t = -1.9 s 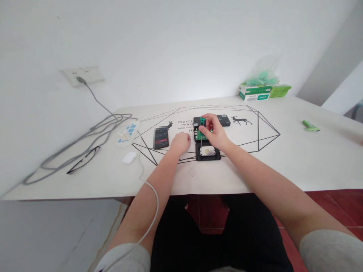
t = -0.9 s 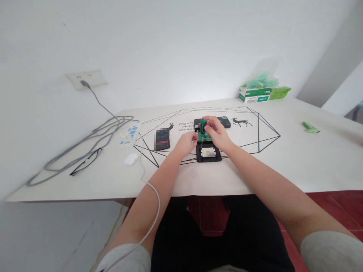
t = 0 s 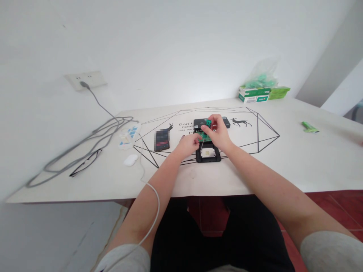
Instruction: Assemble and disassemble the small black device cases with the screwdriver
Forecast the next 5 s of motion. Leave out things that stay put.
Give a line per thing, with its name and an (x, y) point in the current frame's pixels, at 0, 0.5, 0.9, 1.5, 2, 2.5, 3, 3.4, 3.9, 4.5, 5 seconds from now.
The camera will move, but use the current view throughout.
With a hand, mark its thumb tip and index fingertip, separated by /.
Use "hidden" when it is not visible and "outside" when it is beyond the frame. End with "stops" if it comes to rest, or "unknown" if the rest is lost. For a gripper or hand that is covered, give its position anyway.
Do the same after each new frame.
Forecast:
green and black screwdriver: (205, 133) (204, 132) (206, 130) (203, 132) (202, 135) stops
left hand: (196, 145)/(201, 141) (196, 145)/(202, 142) (198, 147)/(204, 143) (199, 155)/(202, 155) (198, 157)/(203, 157) (198, 158)/(203, 157) (198, 158)/(203, 157) (198, 158)/(201, 157) (198, 158)/(200, 158) (198, 158)/(201, 158) (190, 140)/(193, 140)
right hand: (202, 127)/(208, 121) (200, 130)/(206, 118) (204, 126)/(210, 115) (200, 131)/(203, 118) (197, 136)/(200, 122) (197, 140)/(199, 128) (202, 133)/(200, 126) (201, 135)/(199, 128) (199, 136)/(198, 127) (199, 133)/(204, 126) (199, 133)/(200, 127)

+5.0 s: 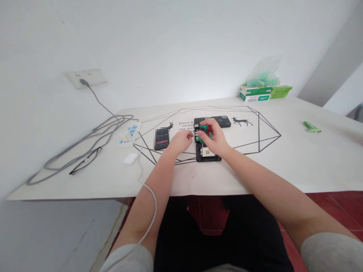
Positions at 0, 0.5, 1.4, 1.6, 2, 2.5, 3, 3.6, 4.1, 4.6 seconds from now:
left hand: (190, 139)/(194, 139) (188, 141)/(188, 143) (198, 137)/(198, 139) (198, 138)/(198, 139) (197, 142)/(198, 142) (198, 143)/(199, 143) (202, 144)/(201, 145) (200, 145)/(202, 144) unknown

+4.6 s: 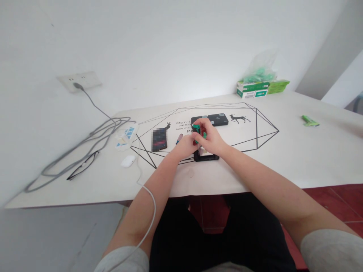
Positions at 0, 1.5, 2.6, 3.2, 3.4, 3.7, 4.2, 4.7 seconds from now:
green and black screwdriver: (197, 137) (211, 125) (211, 127) (210, 130) (211, 131) (211, 131) (213, 131) (214, 131)
left hand: (198, 144)/(199, 145) (206, 146)/(208, 144) (211, 148)/(211, 146) (212, 150)/(210, 149) (211, 150)/(212, 149) stops
right hand: (193, 133)/(194, 125) (206, 117)/(212, 111) (208, 121)/(208, 114) (206, 126)/(205, 120) (206, 125)/(206, 121) (205, 125)/(207, 122) (206, 123)/(209, 122) (209, 121)/(211, 121)

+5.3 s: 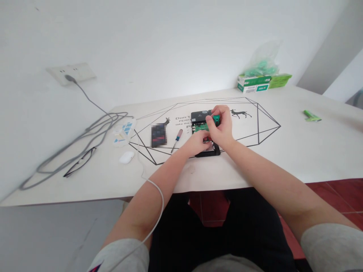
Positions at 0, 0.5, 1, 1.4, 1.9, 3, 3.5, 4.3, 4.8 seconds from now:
left hand: (209, 144)/(213, 143) (210, 145)/(211, 147) (210, 144)/(212, 146) (208, 140)/(208, 144) (206, 139)/(206, 142) (205, 140)/(206, 144) (207, 142)/(207, 145) (211, 151)/(209, 147) (212, 151)/(208, 147)
right hand: (208, 117)/(213, 116) (208, 118)/(209, 116) (211, 115)/(208, 115) (206, 117)/(210, 113) (206, 116)/(212, 114) (210, 115)/(208, 115) (212, 113)/(208, 115) (204, 117)/(206, 114) (207, 115)/(204, 114)

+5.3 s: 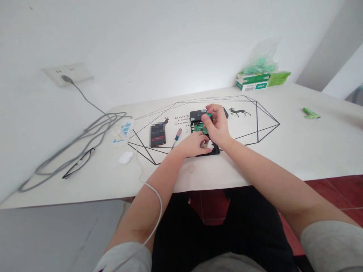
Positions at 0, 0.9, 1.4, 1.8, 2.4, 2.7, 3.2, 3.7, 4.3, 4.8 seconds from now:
green and black screwdriver: (210, 125) (210, 126) (213, 123) (220, 117) (222, 124) (223, 125) (224, 126) stops
black case cover with label: (206, 147) (206, 148) (206, 147) (206, 146) (202, 133) (178, 118) (181, 118) (198, 126) (201, 133) (201, 137)
black case half with green circuit board: (201, 128) (201, 128) (201, 128) (201, 128) (201, 128) (200, 130) (201, 140) (204, 142) (204, 142) (201, 145)
left hand: (211, 150)/(208, 146) (211, 151)/(207, 147) (211, 151)/(209, 144) (212, 151)/(208, 146) (203, 127)/(202, 129) (172, 110)/(179, 116) (176, 115)/(176, 120) (197, 126)/(192, 122) (192, 139)/(190, 140) (191, 137)/(190, 139)
right hand: (204, 116)/(208, 113) (208, 113)/(206, 115) (207, 112)/(210, 112) (215, 106)/(219, 105) (218, 125)/(219, 121) (204, 131)/(207, 131) (198, 131)/(211, 135) (197, 139)/(193, 119) (204, 146)/(195, 128) (205, 151)/(194, 134)

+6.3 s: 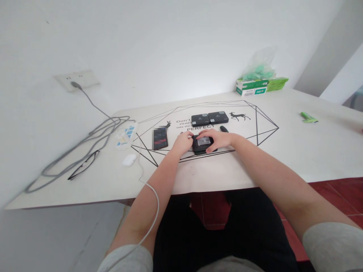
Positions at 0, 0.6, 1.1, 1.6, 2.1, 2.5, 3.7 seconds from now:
left hand: (189, 139)/(194, 136) (189, 139)/(194, 136) (189, 139)/(194, 136) (190, 139)/(194, 137) (190, 138)/(194, 136) (190, 139)/(195, 136) (191, 124)/(196, 120)
right hand: (208, 153)/(197, 140) (208, 153)/(196, 141) (208, 153)/(195, 139) (209, 154)/(195, 140) (208, 155)/(196, 142) (203, 150)/(196, 140) (206, 117)/(202, 119)

